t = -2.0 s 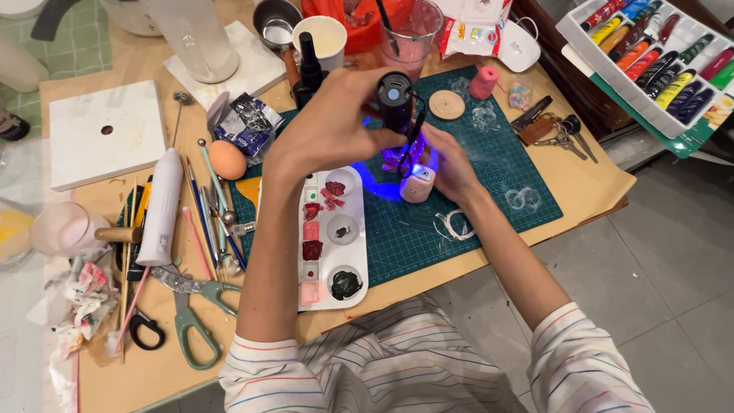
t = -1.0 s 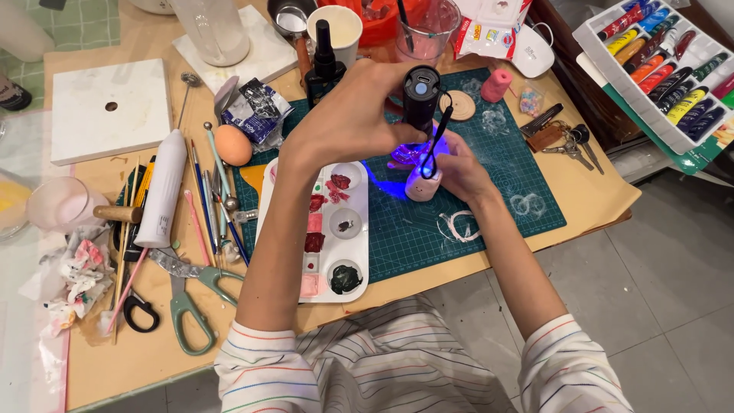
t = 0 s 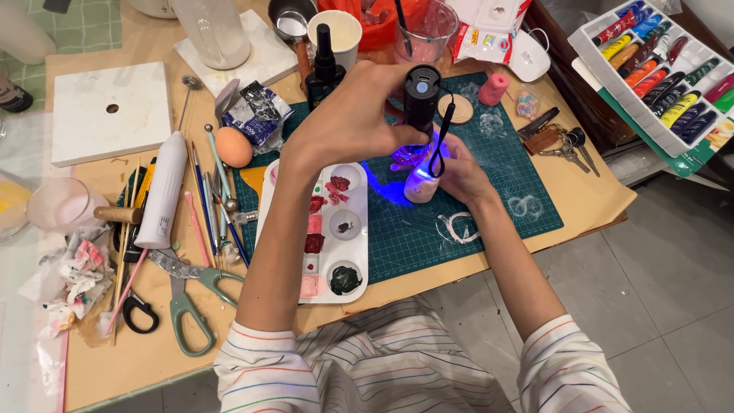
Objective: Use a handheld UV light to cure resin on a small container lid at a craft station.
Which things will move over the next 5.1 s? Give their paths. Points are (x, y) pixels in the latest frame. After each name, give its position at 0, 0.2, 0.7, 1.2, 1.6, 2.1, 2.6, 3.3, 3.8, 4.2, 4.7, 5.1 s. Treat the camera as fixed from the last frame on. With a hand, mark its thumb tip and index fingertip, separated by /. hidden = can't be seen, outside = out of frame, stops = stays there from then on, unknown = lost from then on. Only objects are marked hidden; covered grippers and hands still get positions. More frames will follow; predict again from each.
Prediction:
black UV flashlight: (421, 100) (421, 99) (422, 98) (423, 99) (428, 97) (436, 108) (433, 111) (443, 111) (449, 118) (449, 119) (447, 116) (435, 104)
left hand: (422, 140)/(422, 99) (422, 141)/(424, 98) (422, 140)/(425, 95) (423, 141)/(428, 93) (428, 138)/(436, 88) (437, 144)/(443, 101) (424, 143)/(430, 104) (446, 145)/(449, 95) (439, 149)/(452, 104) (438, 149)/(456, 94) (436, 150)/(448, 99) (435, 140)/(447, 82)
right hand: (431, 167)/(411, 129) (430, 165)/(414, 130) (433, 167)/(413, 135) (432, 152)/(415, 135) (431, 143)/(414, 135) (431, 142)/(418, 128) (432, 139)/(414, 124) (432, 146)/(427, 138) (430, 139)/(421, 129) (429, 142)/(419, 130) (430, 142)/(419, 128) (428, 138)/(423, 135)

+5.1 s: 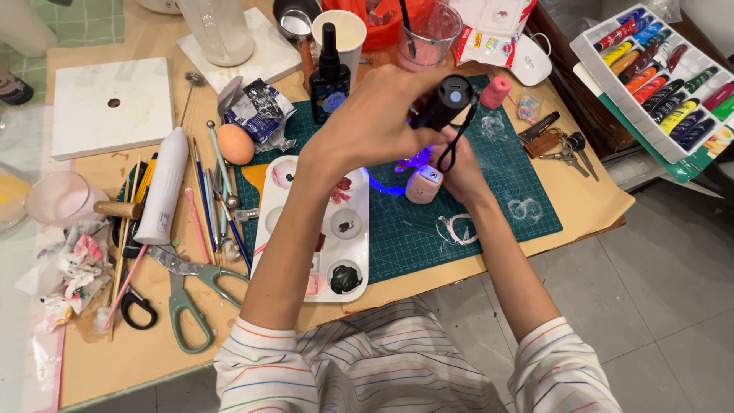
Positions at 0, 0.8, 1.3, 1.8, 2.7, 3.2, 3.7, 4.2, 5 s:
black UV flashlight: (443, 106) (445, 106) (448, 106) (451, 106) (466, 113) stops
left hand: (442, 141)/(455, 84) (444, 141)/(458, 83) (447, 139)/(460, 81) (450, 140)/(454, 91) (463, 148)/(473, 86) stops
right hand: (432, 140)/(427, 137) (417, 152)/(419, 133) (418, 150)/(418, 135) (426, 145)/(425, 132) (444, 143)/(440, 130) (441, 138)/(437, 132) (442, 137)/(439, 130) (437, 131)/(432, 118) (439, 147)/(436, 127)

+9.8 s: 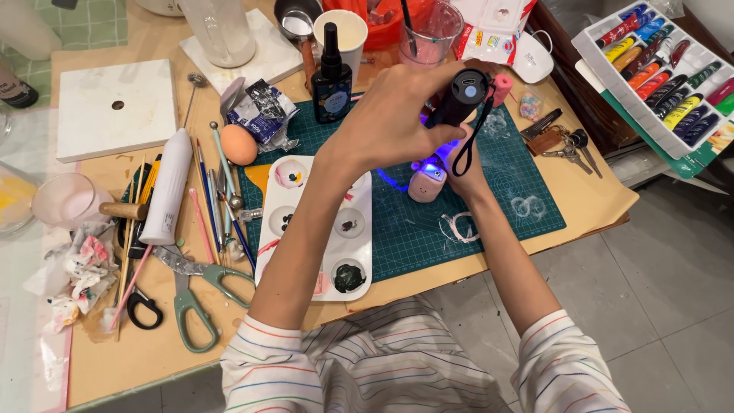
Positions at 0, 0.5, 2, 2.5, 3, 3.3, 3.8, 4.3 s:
left hand: (461, 138)/(464, 82) (461, 137)/(463, 82) (451, 129)/(457, 78) stops

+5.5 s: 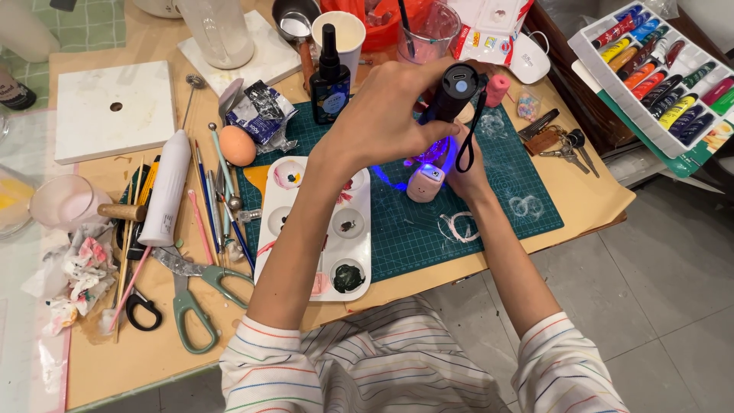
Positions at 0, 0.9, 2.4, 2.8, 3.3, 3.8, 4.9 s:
black UV flashlight: (451, 98) (461, 105) (437, 87) (409, 111) (394, 135) (405, 95) (390, 145)
left hand: (456, 134)/(460, 77) (464, 142)/(470, 84) (456, 128)/(455, 75) (428, 130)/(414, 88) (413, 146)/(399, 116) (424, 111)/(409, 78) (412, 157)/(396, 125)
right hand: (433, 143)/(439, 121) (455, 130)/(443, 131) (445, 129)/(427, 123) (448, 128)/(423, 120) (445, 131)/(422, 118) (442, 131)/(422, 126) (443, 133)/(421, 119)

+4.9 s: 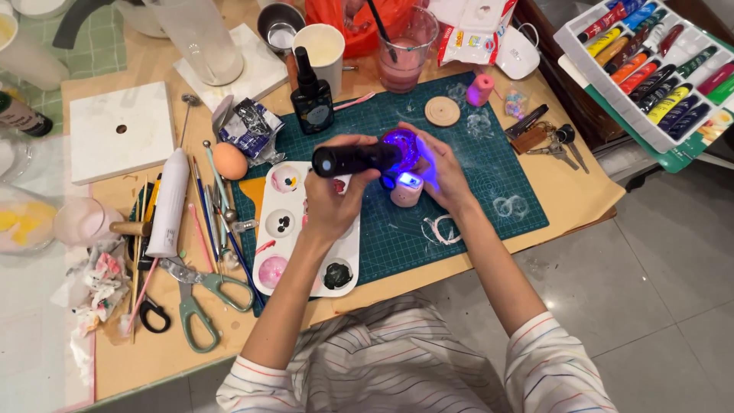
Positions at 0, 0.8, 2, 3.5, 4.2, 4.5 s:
black UV flashlight: (356, 159) (353, 168) (352, 174) (347, 173) (383, 200) (399, 211)
left hand: (379, 170)/(359, 140) (380, 177)/(355, 148) (380, 184)/(353, 155) (375, 180)/(348, 153) (398, 205)/(376, 181) (398, 217)/(402, 202)
right hand: (419, 138)/(400, 124) (407, 164)/(395, 125) (415, 150)/(397, 127) (425, 134)/(404, 133) stops

